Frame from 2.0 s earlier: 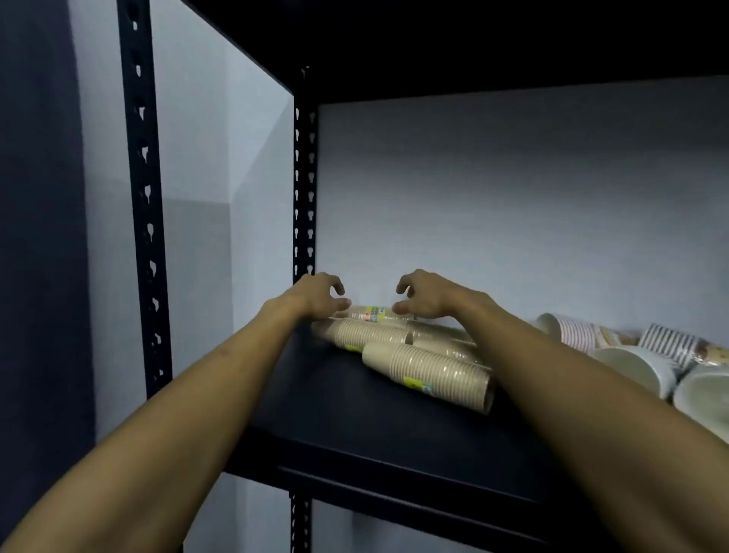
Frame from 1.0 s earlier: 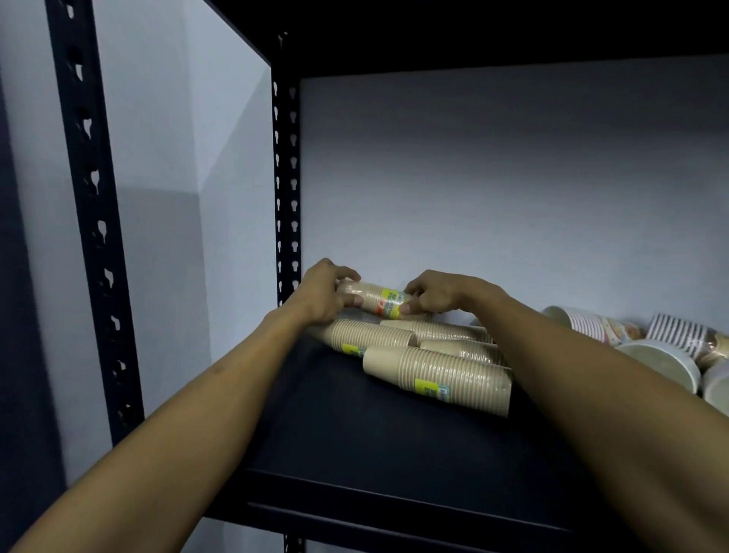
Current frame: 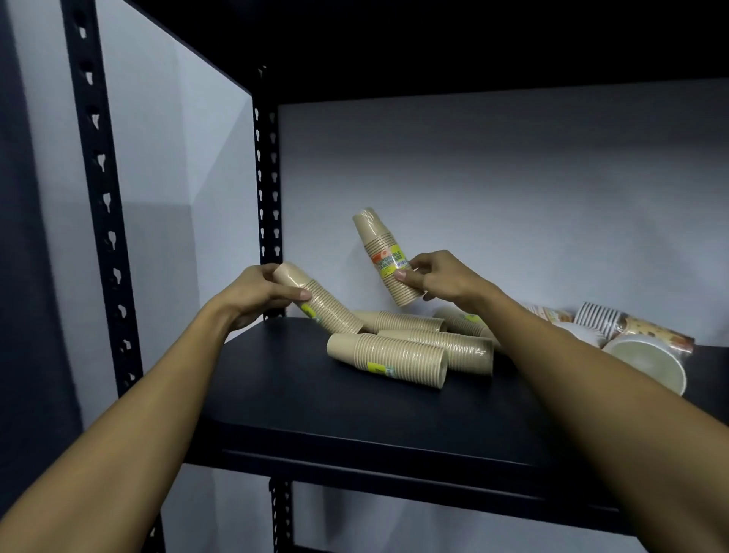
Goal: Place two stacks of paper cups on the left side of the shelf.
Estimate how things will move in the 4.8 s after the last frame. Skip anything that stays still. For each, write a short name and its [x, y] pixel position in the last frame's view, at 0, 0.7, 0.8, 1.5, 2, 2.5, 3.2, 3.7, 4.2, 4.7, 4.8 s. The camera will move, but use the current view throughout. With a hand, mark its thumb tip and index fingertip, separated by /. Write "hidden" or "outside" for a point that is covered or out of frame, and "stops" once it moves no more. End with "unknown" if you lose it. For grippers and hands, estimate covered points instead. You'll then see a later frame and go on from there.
beige paper cup stack: [386, 258] [372, 238] [358, 257] [320, 337] [314, 335] [310, 331] [314, 327] stops
beige paper cup stack: [318, 301] [278, 300] [273, 311] [254, 331] [271, 327] [273, 326] [276, 324] [275, 326] [277, 324] [270, 325] [270, 325]
left hand: [308, 303]/[300, 284] [308, 276]/[279, 253] [306, 290]/[273, 262] [256, 343]/[242, 303] [269, 379]/[263, 334] [271, 379]/[262, 339] [273, 376]/[264, 346] [276, 378]/[263, 346] [272, 378]/[267, 341] [263, 311]/[218, 261] [288, 299]/[245, 242]
right hand: [396, 273]/[401, 272] [374, 268]/[373, 261] [355, 296]/[356, 286] [313, 379]/[324, 345] [299, 385]/[315, 345] [293, 380]/[313, 342] [303, 379]/[323, 335] [311, 378]/[318, 337] [310, 379]/[317, 339] [349, 386]/[364, 348] [374, 379]/[385, 345]

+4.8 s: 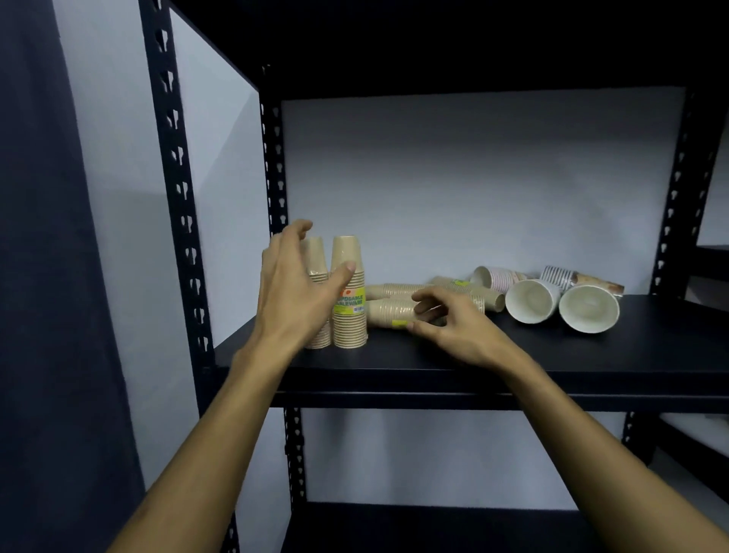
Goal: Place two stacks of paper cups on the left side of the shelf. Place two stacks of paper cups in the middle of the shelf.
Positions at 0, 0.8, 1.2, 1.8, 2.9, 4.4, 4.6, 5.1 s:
beige paper cup stack: [399, 290] [399, 290] [414, 292] [412, 271] [422, 259] [418, 299] stops
beige paper cup stack: [467, 291] [467, 291] [468, 291] [456, 289] [446, 267] [456, 299] stops
left hand: [350, 263]/[309, 221] [428, 268]/[394, 277] [419, 278]/[390, 288] [429, 267]/[396, 261] [439, 266]/[414, 247] [445, 308]/[404, 277] [444, 323]/[399, 286] [454, 322]/[408, 299]
right hand: [407, 325]/[410, 301] [470, 287]/[469, 273] [472, 292]/[483, 277] [465, 291]/[462, 268] [451, 272]/[455, 256] [448, 310]/[476, 289] [449, 319]/[470, 303] [453, 316]/[469, 294]

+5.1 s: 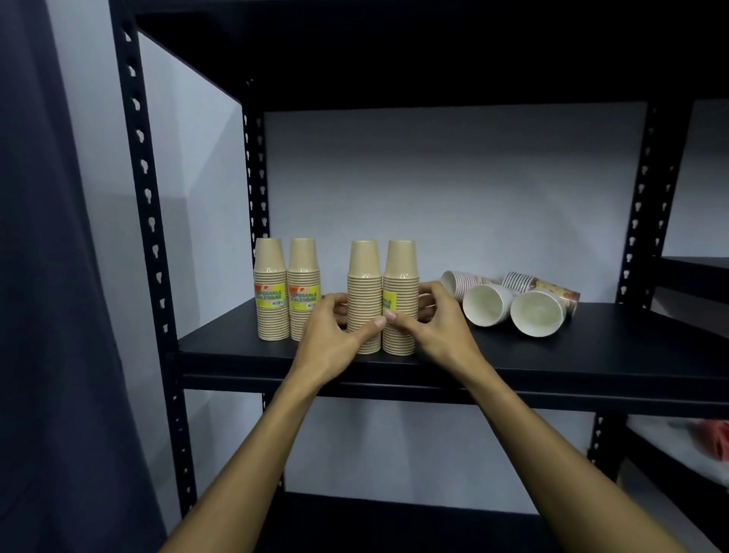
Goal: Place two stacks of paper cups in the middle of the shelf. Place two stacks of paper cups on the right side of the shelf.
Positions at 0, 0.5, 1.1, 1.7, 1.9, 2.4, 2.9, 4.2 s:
beige paper cup stack: [400, 298] [400, 297] [401, 296] [395, 296] [391, 295] stops
left hand: [385, 318]/[352, 296] [384, 322]/[351, 300] [378, 321]/[351, 297] [372, 328]/[342, 304] [366, 328]/[345, 307] [357, 328]/[340, 305] [357, 324]/[340, 301] [456, 306]/[438, 284]
right hand: [385, 313]/[407, 293] [390, 311]/[403, 291] [388, 313]/[402, 295] [389, 319]/[403, 301] [390, 316]/[398, 300] [382, 320]/[402, 292] [382, 318]/[394, 298] [432, 294]/[433, 286]

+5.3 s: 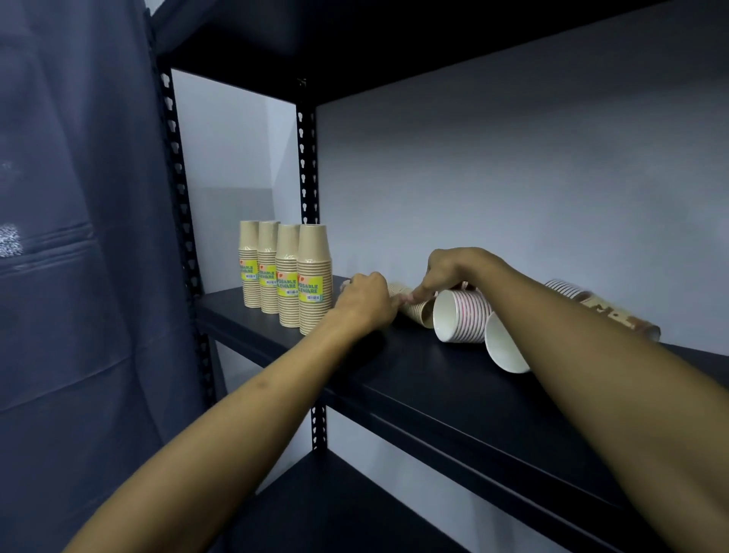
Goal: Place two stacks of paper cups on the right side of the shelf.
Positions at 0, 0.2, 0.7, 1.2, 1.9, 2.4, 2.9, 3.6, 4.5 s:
beige paper cup stack: [355, 291] [363, 287] [381, 279] [395, 214] [382, 267] [374, 294] [378, 291] stops
beige paper cup stack: [411, 304] [413, 304] [419, 289] [426, 229] [390, 268] [379, 303] [388, 301] [387, 302] [394, 300]
left hand: [401, 295]/[373, 291] [394, 305]/[372, 289] [390, 287]/[374, 289] [411, 241]/[370, 206] [373, 315]/[360, 262] [361, 348]/[360, 288] [365, 332]/[367, 294] [361, 325]/[347, 286] [363, 327]/[358, 294]
right hand: [410, 303]/[434, 297] [417, 303]/[438, 291] [413, 288]/[436, 279] [419, 231]/[439, 235] [387, 296]/[411, 296] [373, 348]/[393, 321] [375, 340]/[405, 311] [360, 335]/[420, 302] [374, 330]/[413, 317]

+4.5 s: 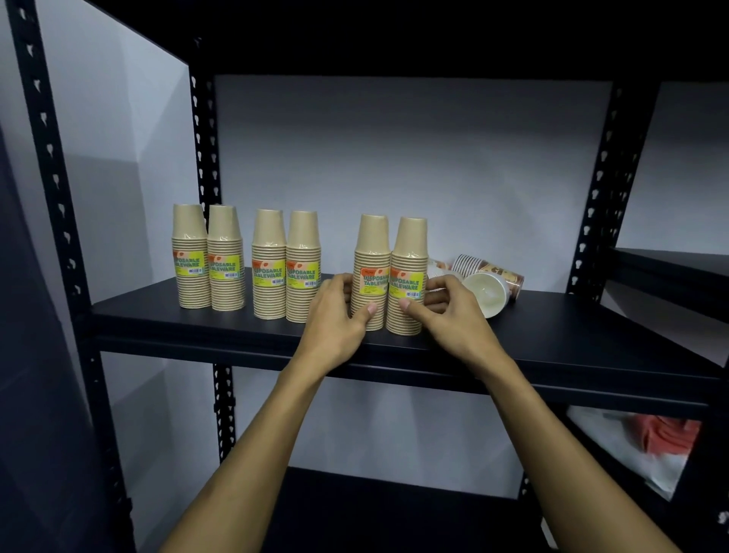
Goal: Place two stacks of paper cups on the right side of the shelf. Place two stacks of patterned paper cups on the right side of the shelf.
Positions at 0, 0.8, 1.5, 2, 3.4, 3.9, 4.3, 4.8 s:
beige paper cup stack: [371, 273] [363, 273] [353, 272] stops
beige paper cup stack: [408, 276] [399, 276] [388, 275] stops
pink patterned paper cup stack: [440, 282] [440, 282] [440, 282] [440, 282] hidden [412, 283] [473, 257] [516, 283]
brown patterned paper cup stack: [487, 293] [487, 293] [487, 293] [487, 293] [483, 293] [483, 296] [518, 281] [556, 289]
left hand: [377, 303]/[357, 276] [369, 302]/[356, 271] [363, 303]/[331, 267] [362, 306]/[339, 275] [458, 280]/[447, 261] [438, 281]/[431, 262] [459, 295]/[444, 258] [517, 313]/[483, 271]
right hand: [401, 302]/[421, 288] [387, 305]/[395, 284] [379, 304]/[388, 283] [381, 304]/[388, 284] [510, 266]/[512, 284] [480, 274]/[491, 283] [521, 278]/[518, 282] [561, 305]/[564, 282]

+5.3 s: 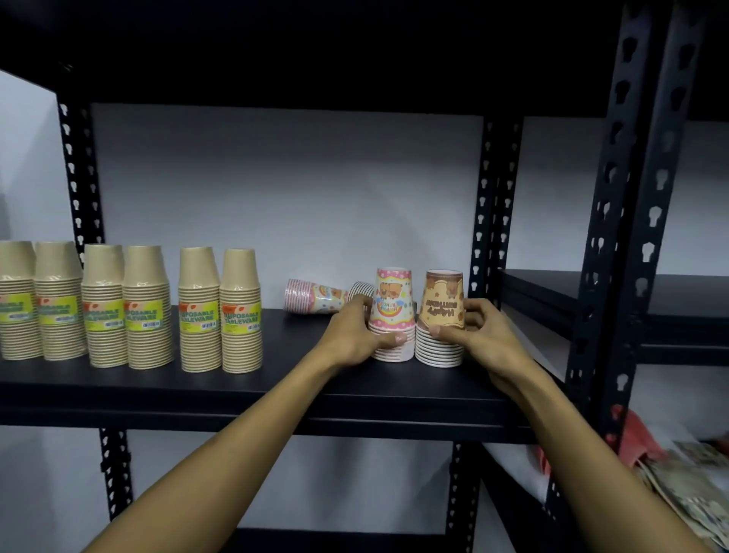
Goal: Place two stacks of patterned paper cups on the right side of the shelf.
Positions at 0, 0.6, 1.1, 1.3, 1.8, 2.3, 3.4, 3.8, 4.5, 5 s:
pink patterned paper cup stack: [393, 315] [423, 314] [425, 311] [420, 312] [405, 305] stops
brown patterned paper cup stack: [441, 318] [468, 316] [472, 315] [470, 315] [460, 304] stops
pink patterned paper cup stack: [316, 298] [316, 298] [316, 298] [316, 298] [316, 298] [314, 297] [313, 290] [307, 280] [310, 291] [311, 292]
brown patterned paper cup stack: [362, 293] [362, 293] [362, 293] [362, 293] [362, 293] [348, 291] [337, 294] [318, 285] [323, 294] [329, 294]
left hand: [405, 342]/[381, 307] [438, 342]/[406, 309] [446, 343]/[412, 309] [425, 331]/[391, 292] [344, 306]/[338, 279] [332, 310]/[325, 282] [317, 305]/[301, 283] [318, 299]/[289, 280] [322, 296]/[291, 290] [326, 301]/[296, 293]
right hand: [431, 332]/[451, 306] [458, 326]/[480, 305] [458, 324]/[484, 300] [473, 314]/[499, 277] [347, 292]/[355, 261] [364, 307]/[375, 293] [371, 291]/[354, 288] [357, 303]/[337, 297] [358, 279]/[376, 266] [353, 283]/[376, 281]

